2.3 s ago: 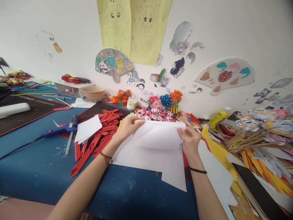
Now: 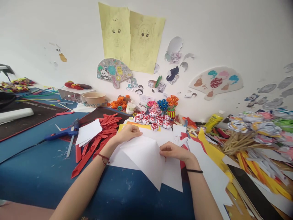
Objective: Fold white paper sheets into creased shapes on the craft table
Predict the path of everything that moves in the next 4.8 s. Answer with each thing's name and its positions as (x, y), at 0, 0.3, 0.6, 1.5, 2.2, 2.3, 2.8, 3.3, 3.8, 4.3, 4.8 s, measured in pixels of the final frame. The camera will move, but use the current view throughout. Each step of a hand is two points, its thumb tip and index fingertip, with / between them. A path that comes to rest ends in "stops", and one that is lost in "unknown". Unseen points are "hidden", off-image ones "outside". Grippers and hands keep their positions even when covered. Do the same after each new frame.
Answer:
creased white paper sheet: (146, 157) (150, 161) (151, 162) (148, 142) (152, 141) (147, 148) (142, 163) (157, 149) (156, 142) (158, 142) (155, 141)
left hand: (143, 132)/(135, 135) (143, 132)/(135, 135) (144, 132)/(137, 136) (134, 120)/(132, 124) (137, 125)/(135, 127) (146, 130)/(146, 130) (152, 140)/(152, 144) (143, 140)/(142, 143) (142, 130)/(143, 132) (153, 144)/(152, 145) (143, 128)/(141, 131)
right hand: (160, 154)/(164, 159) (158, 148)/(162, 154) (155, 147)/(161, 151) (173, 137)/(174, 143) (165, 136)/(167, 140) (162, 137)/(165, 142) (156, 139)/(161, 146) (172, 134)/(176, 141) (172, 133)/(175, 140) (171, 133)/(172, 139) (170, 135)/(165, 132)

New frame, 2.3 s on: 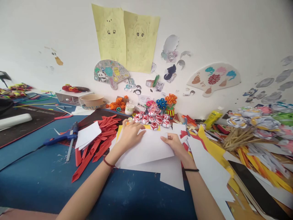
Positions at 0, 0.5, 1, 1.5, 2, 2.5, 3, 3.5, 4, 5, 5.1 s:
creased white paper sheet: (146, 149) (142, 164) (156, 148) (156, 142) (158, 142) (154, 141) (149, 148) (148, 172) (150, 172) (153, 175) (153, 175)
left hand: (145, 130)/(145, 131) (151, 140)/(152, 144) (143, 140)/(142, 144) (141, 131)/(141, 132) (152, 144)/(151, 145) (141, 129)/(140, 132) (136, 125)/(134, 127) (153, 134)/(153, 136) (151, 137)/(153, 140) (154, 139)/(155, 141) (155, 138)/(155, 141)
right hand: (161, 137)/(164, 141) (155, 139)/(161, 145) (171, 133)/(175, 140) (171, 132)/(174, 139) (170, 132)/(172, 138) (169, 135)/(164, 132) (165, 134)/(163, 137) (155, 141)/(163, 142) (154, 138)/(154, 142) (156, 139)/(156, 144) (156, 139)/(156, 143)

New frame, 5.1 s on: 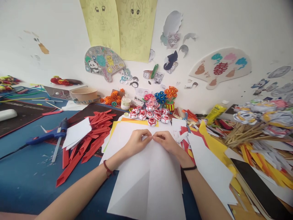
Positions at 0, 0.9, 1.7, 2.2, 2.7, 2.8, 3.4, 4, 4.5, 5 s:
creased white paper sheet: (149, 178) (157, 164) (155, 158) (153, 156) (150, 154) (150, 155) (147, 150) (146, 150) (142, 150) (142, 151)
left hand: (151, 137)/(152, 139) (144, 132)/(140, 133) (139, 132)/(138, 137) (140, 133)/(135, 139) (137, 134)/(134, 142) (139, 134)/(133, 143) (136, 140)/(131, 148) (136, 149)/(129, 159) (131, 150)/(125, 160) (133, 157)/(127, 167)
right hand: (153, 137)/(153, 142) (161, 133)/(160, 135) (160, 132)/(160, 135) (162, 132)/(162, 137) (160, 134)/(159, 137) (159, 134)/(159, 137) (157, 134)/(157, 138) (158, 134)/(157, 139) (158, 137)/(156, 140) (157, 144)/(157, 148)

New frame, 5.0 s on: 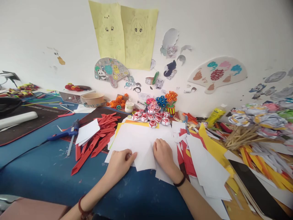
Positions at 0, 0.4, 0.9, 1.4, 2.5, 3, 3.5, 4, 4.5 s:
creased white paper sheet: (143, 149) (139, 152) (137, 150) (147, 135) (148, 128) (146, 129) stops
left hand: (135, 153)/(129, 162) (130, 155)/(123, 163) (127, 154)/(120, 162) (137, 138)/(133, 145) (151, 132)/(152, 120) (146, 124)/(146, 123) (144, 123)/(146, 125) (145, 124)/(144, 124) (144, 125)/(143, 122)
right hand: (157, 143)/(156, 147) (157, 143)/(156, 148) (154, 140)/(153, 147) (156, 138)/(151, 138) (152, 130)/(152, 131) (153, 130)/(154, 136) (154, 131)/(154, 137) (154, 131)/(153, 137) (153, 132)/(152, 138)

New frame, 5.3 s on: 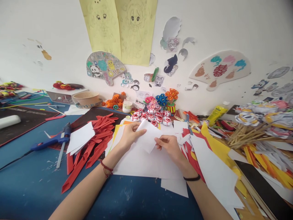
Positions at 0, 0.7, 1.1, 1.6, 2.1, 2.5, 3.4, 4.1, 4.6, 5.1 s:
creased white paper sheet: (148, 136) (147, 139) (144, 142) (146, 140) (148, 138) (151, 135) (151, 138) (158, 161) (164, 149) (154, 151)
left hand: (148, 129)/(147, 128) (143, 126)/(139, 131) (141, 124)/(137, 130) (142, 125)/(138, 133) (142, 127)/(135, 133) (143, 130)/(136, 135) (141, 133)/(139, 136) (154, 142)/(153, 148) (148, 140)/(147, 144) (151, 133)/(144, 140)
right hand: (156, 138)/(157, 145) (154, 140)/(157, 147) (153, 142)/(156, 149) (154, 141)/(157, 147) (156, 139)/(159, 145) (159, 137)/(162, 144) (162, 135)/(163, 142) (158, 140)/(160, 146) (169, 134)/(171, 139) (163, 139)/(162, 143)

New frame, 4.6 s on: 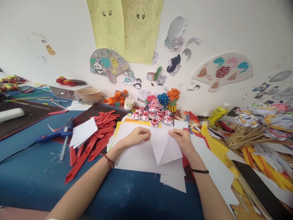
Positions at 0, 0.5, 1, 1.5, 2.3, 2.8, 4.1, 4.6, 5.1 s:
creased white paper sheet: (165, 145) (155, 147) (157, 162) (140, 131) (156, 132) (159, 138) (160, 129) (158, 146) (159, 156)
left hand: (149, 136)/(148, 141) (153, 130)/(146, 137) (159, 140)/(153, 146) (138, 116)/(134, 124) (152, 134)/(156, 121) (147, 128)/(151, 127) (160, 137)/(161, 129) (158, 134)/(159, 136) (156, 138)/(155, 142)
right hand: (170, 131)/(171, 136) (164, 136)/(163, 140) (160, 141)/(166, 148) (166, 138)/(166, 145) (165, 132)/(171, 141) (166, 133)/(172, 140) (162, 138)/(158, 136) (163, 134)/(161, 133) (160, 135)/(166, 143)

